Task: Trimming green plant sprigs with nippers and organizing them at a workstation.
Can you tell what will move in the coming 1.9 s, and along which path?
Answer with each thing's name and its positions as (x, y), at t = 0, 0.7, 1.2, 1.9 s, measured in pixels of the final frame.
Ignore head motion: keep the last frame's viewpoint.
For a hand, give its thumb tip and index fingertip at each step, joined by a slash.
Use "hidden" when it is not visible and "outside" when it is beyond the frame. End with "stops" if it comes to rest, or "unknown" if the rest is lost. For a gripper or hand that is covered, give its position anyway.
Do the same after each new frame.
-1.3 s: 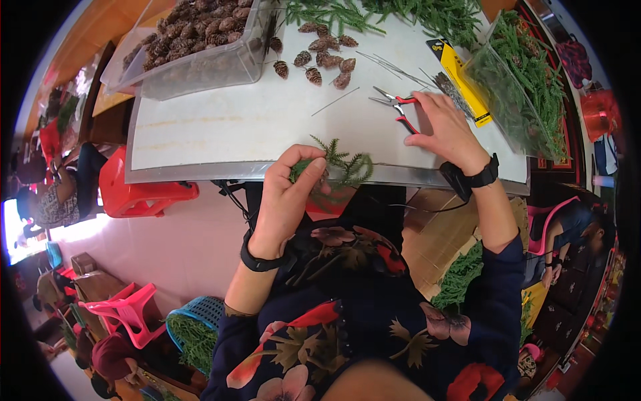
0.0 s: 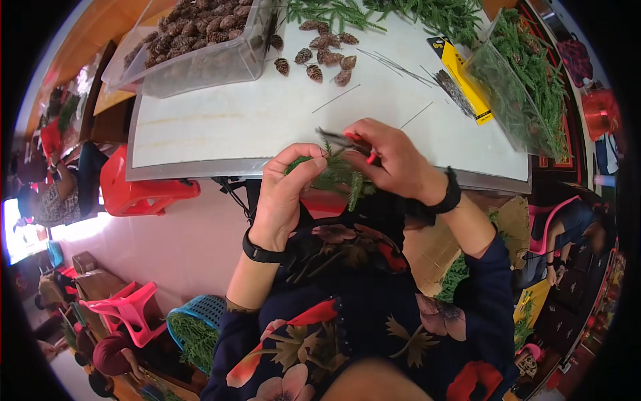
red-handled pliers: (351, 143) (367, 160) stops
green pine sprig: (335, 172) (350, 222) (328, 165) (356, 219)
left hand: (320, 160)/(320, 154) (334, 193)/(342, 186) (331, 161)/(329, 159) (331, 185)/(340, 180)
right hand: (350, 156)/(350, 144) (380, 147)/(366, 138) (389, 175)/(389, 163) (390, 149)/(379, 137)

